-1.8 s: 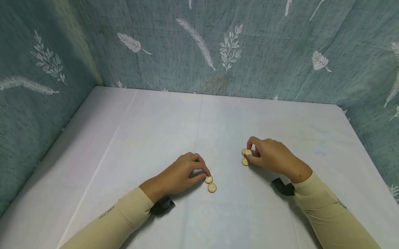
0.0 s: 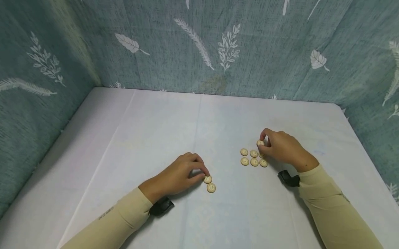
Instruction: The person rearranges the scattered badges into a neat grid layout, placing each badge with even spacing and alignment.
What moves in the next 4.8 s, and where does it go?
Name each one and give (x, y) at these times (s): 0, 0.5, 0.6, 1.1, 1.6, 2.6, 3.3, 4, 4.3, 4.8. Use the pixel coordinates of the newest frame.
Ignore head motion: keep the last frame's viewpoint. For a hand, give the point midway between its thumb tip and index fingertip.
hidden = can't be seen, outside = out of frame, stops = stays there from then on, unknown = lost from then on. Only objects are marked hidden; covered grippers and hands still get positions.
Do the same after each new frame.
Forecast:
right hand: (254, 145) (256, 146) (256, 146) (256, 145) (257, 145) (251, 144) (242, 150) (228, 159) (223, 165) (216, 176)

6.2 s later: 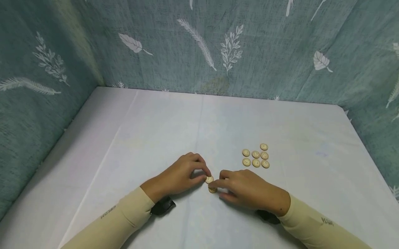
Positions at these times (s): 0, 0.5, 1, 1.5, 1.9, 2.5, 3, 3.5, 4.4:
round cream badge: (213, 189) (213, 188) (216, 190) (218, 191) (218, 190) (218, 190) (219, 190) (220, 191) (223, 185)
right hand: (210, 191) (211, 190) (212, 191) (212, 189) (212, 189) (213, 189) (214, 188) (214, 190) (218, 184)

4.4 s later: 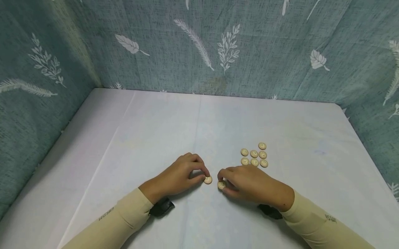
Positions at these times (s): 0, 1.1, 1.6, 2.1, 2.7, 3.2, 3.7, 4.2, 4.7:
round cream badge: (221, 185) (228, 170) (229, 167) (231, 166) (233, 164) (234, 162) (236, 159) (239, 155) (242, 151)
right hand: (216, 184) (223, 171) (224, 167) (225, 165) (228, 163) (229, 161) (232, 160) (235, 156) (238, 152)

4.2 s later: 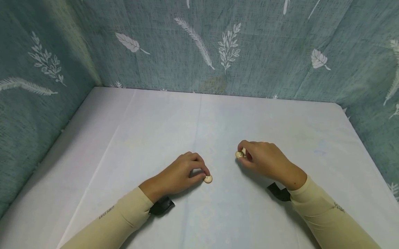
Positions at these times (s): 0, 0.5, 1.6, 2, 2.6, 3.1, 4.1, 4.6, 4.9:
round cream badge: (239, 155) (243, 151) (247, 148) (248, 146) (250, 146) (250, 145) (254, 144) stops
right hand: (235, 156) (238, 152) (241, 148) (243, 148) (244, 147) (245, 147) stops

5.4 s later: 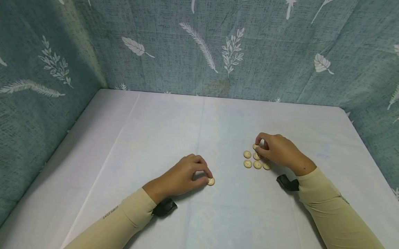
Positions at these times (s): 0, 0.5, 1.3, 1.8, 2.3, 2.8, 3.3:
round cream badge: (211, 181) (212, 182) (212, 182) (220, 169) (231, 154) (239, 147) (247, 146)
left hand: (204, 180) (207, 185) (208, 183) (215, 168) (227, 155) (235, 147) (243, 144)

